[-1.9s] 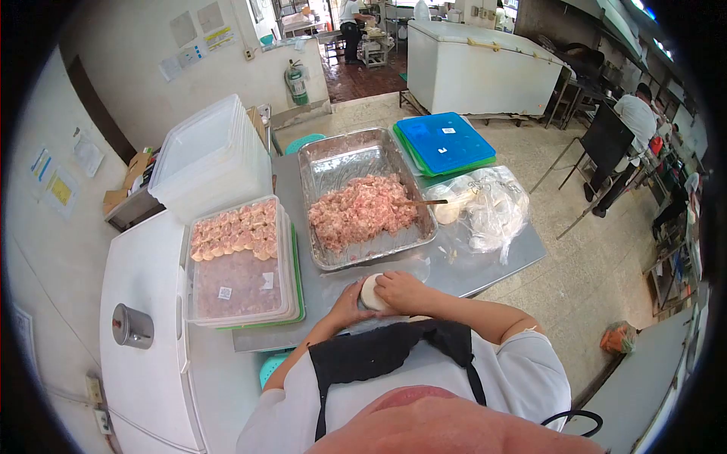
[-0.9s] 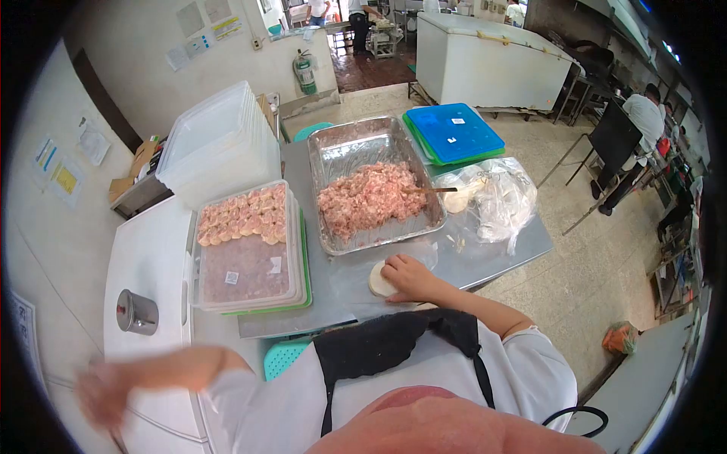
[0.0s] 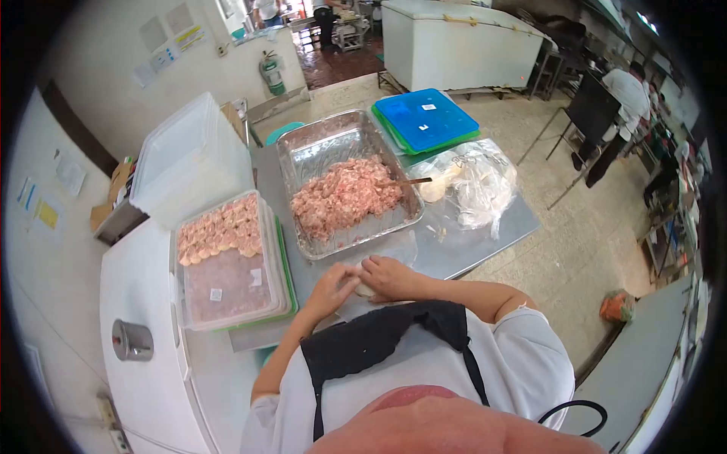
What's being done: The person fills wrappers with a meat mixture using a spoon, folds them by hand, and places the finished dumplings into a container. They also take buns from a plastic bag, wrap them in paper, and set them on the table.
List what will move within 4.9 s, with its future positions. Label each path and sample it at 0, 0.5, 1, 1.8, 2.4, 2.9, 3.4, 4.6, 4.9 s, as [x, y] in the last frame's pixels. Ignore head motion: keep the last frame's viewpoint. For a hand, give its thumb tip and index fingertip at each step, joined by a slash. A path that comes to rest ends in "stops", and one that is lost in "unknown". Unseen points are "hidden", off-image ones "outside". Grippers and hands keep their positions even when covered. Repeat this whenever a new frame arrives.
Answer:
small stack of round dumpling wrappers: hidden hidden [372, 268] [376, 275] [346, 205] [332, 234] [340, 246] [361, 265] [324, 268]
left hand: [361, 283]/[359, 268] [381, 289]/[373, 268] [369, 275]/[367, 266] [377, 275]/[368, 263] [323, 216]/[333, 200] [292, 211]/[345, 195] [301, 222]/[344, 209] [365, 263]/[363, 251] [319, 259]/[316, 254]
right hand: [374, 297]/[365, 273] [386, 273]/[382, 268] [387, 262]/[380, 250] [483, 140]/[491, 145] [347, 195]/[350, 187] [335, 239]/[327, 228] [341, 231]/[332, 220] [382, 222]/[381, 214] [360, 251]/[357, 243]

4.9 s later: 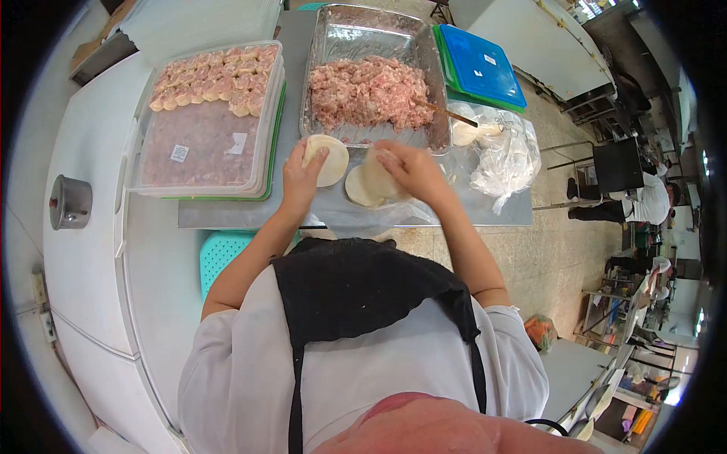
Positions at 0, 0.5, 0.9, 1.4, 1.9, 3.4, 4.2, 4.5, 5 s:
stack of round dumpling wrappers: [365, 186] [365, 186] [365, 186] [365, 186] [373, 184] [379, 182] [373, 183] stops
small stack of round dumpling wrappers: [325, 160] [370, 153] [376, 146] hidden hidden hidden hidden hidden hidden
flat metal filling spoon: [454, 116] [454, 116] [454, 116] [454, 116] [454, 116] [438, 107] [411, 134] [427, 100] [409, 123]
round wrapper made into a meat dumpling: hidden hidden hidden hidden hidden hidden [371, 165] [373, 151] [325, 121]
clear plastic sheet: [369, 207] [369, 207] [369, 207] [369, 207] [365, 196] [390, 189] [376, 187] stops
left hand: [325, 147]/[321, 140] [346, 124]/[370, 123] [316, 110]/[384, 116] [290, 126]/[339, 124] [358, 168]/[359, 158] [384, 191]/[381, 172] [377, 164]/[371, 162] [354, 133]/[359, 135] [314, 107]/[322, 102]
right hand: [380, 158]/[379, 149] [374, 139]/[374, 131] [378, 131]/[372, 115] [408, 145]/[404, 137] [404, 156]/[403, 144] [450, 114]/[449, 112] [435, 131]/[431, 133] [440, 105]/[442, 106] [429, 116]/[433, 119]

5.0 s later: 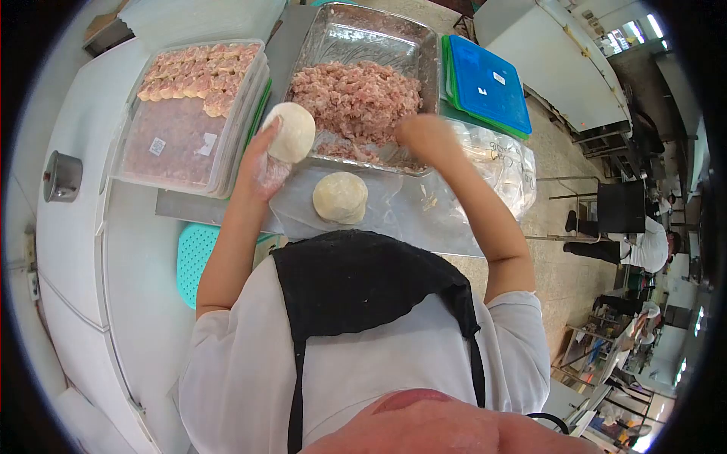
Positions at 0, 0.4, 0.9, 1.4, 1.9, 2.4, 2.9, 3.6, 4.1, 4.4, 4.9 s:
flat metal filling spoon: [389, 138] [354, 148] [367, 147] [364, 139] [372, 103] [390, 111] [398, 123] [405, 123] [377, 122] [387, 114] [404, 112]
round wrapper made into a meat dumpling: [289, 132] [280, 116] [274, 124] [276, 114] [339, 94] [325, 97] [348, 113] [341, 107] [341, 106] [340, 114] [326, 107]
left hand: [275, 117]/[290, 111] [263, 102]/[273, 92] [258, 112]/[269, 97] [258, 99]/[273, 92] [315, 71]/[334, 65] [288, 62]/[327, 66] [368, 119]/[375, 69] [360, 118]/[358, 98] [360, 121]/[357, 100] [363, 132]/[364, 100] [349, 124]/[348, 100]
right hand: [410, 134]/[415, 137] [379, 147]/[384, 147] [387, 145]/[397, 152] [378, 142]/[385, 149] [380, 116]/[378, 127] [408, 129]/[405, 111] [428, 152]/[421, 126] [430, 137]/[427, 125] [420, 146]/[420, 122] [434, 149]/[428, 126] [432, 136]/[431, 118]

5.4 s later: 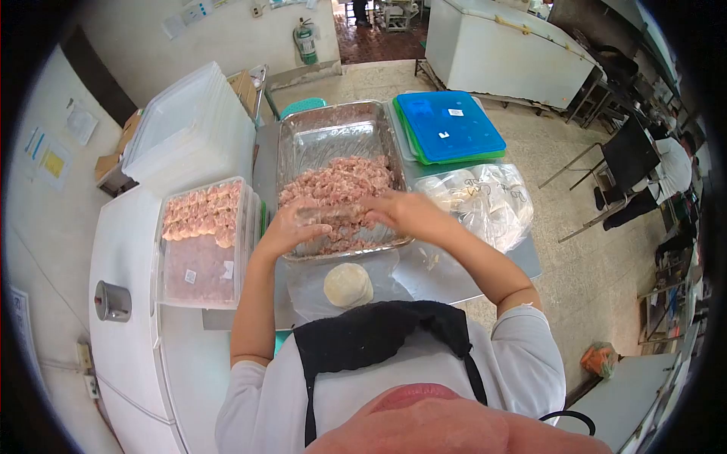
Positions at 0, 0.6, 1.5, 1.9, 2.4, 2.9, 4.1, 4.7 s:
flat metal filling spoon: [335, 215] [349, 222] [350, 217] [363, 214] [355, 229] [347, 240] [329, 209] [333, 205]
round wrapper made into a meat dumpling: [307, 216] [186, 248] [206, 236] [212, 242] stops
round wrapper made into a meat dumpling: hidden hidden hidden hidden hidden [334, 285] [300, 220] [296, 221]
left hand: [325, 223]/[319, 202] [196, 254]/[187, 241] [214, 240]/[195, 219] [206, 244]/[196, 220] [329, 284]/[332, 273] [341, 287]/[340, 281] [272, 204]/[287, 192] [259, 197]/[293, 186]
right hand: [373, 219]/[367, 202] [366, 227]/[365, 215] [367, 226]/[369, 216] [389, 204]/[391, 200] [380, 227]/[385, 226] [362, 232]/[370, 229] [339, 211]/[342, 227] [364, 217]/[363, 204]

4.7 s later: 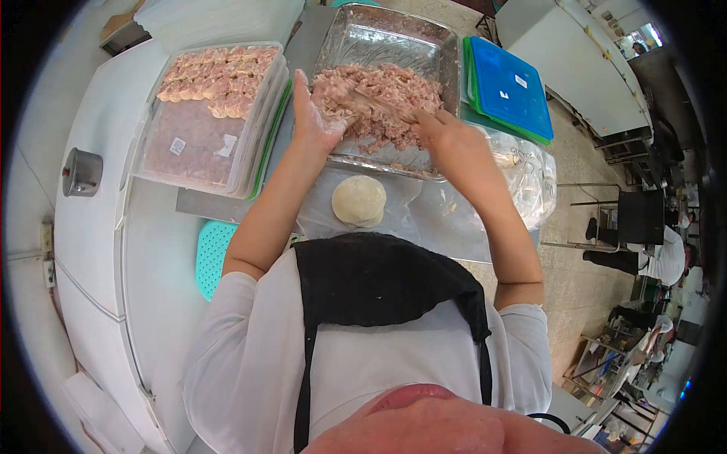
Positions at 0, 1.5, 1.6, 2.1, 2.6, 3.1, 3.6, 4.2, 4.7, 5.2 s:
flat metal filling spoon: [392, 109] [394, 123] [383, 129] [390, 109] [406, 103] [393, 128] [403, 156] [402, 137] [374, 160] [380, 91]
round wrapper made into a meat dumpling: [335, 111] [351, 109] [356, 111] [336, 102] [178, 109] [204, 100] [204, 108] stops
round wrapper made into a meat dumpling: hidden hidden hidden hidden hidden hidden hidden [362, 197] [295, 119] [354, 99]
left hand: [300, 69]/[341, 72] [370, 124]/[375, 93] [371, 132]/[374, 108] [359, 119]/[351, 88] [188, 115]/[173, 92] [208, 106]/[191, 72] [334, 175]/[343, 160] [357, 199]/[358, 196] [282, 110]/[289, 100] [328, 74]/[353, 68]
right hand: [424, 137]/[426, 123] [429, 145]/[423, 131] [419, 151]/[413, 136] [425, 137]/[422, 115] [417, 131]/[411, 128] [411, 138]/[409, 125] [431, 153]/[434, 154] [433, 140]/[437, 140] [396, 165]/[407, 167] [395, 108]/[384, 115]

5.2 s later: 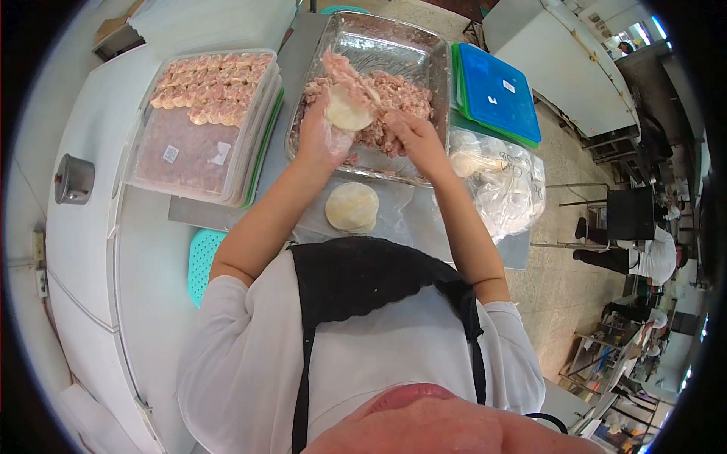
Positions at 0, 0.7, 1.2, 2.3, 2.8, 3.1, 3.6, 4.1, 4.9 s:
flat metal filling spoon: [374, 99] [371, 117] [405, 137] [389, 128] [421, 133] [381, 141] [370, 128] [386, 127] [409, 132]
round wrapper made into a meat dumpling: [348, 107] [337, 102] [289, 84] [341, 121] [349, 119] [350, 130] [328, 120] [155, 126] [197, 111]
left hand: [323, 82]/[347, 76] [280, 75]/[328, 73] [277, 77]/[286, 62] [357, 137]/[351, 119] [366, 136]/[362, 101] [362, 152]/[362, 127] [355, 145]/[348, 117] [170, 128]/[152, 106] [212, 124]/[202, 91]
right hand: [389, 115]/[377, 122] [397, 136]/[391, 120] [408, 140]/[419, 140] [414, 140]/[409, 128] [441, 146]/[439, 136] [423, 155]/[418, 141] [403, 157]/[402, 132] [401, 141]/[402, 134] [435, 142]/[436, 133]

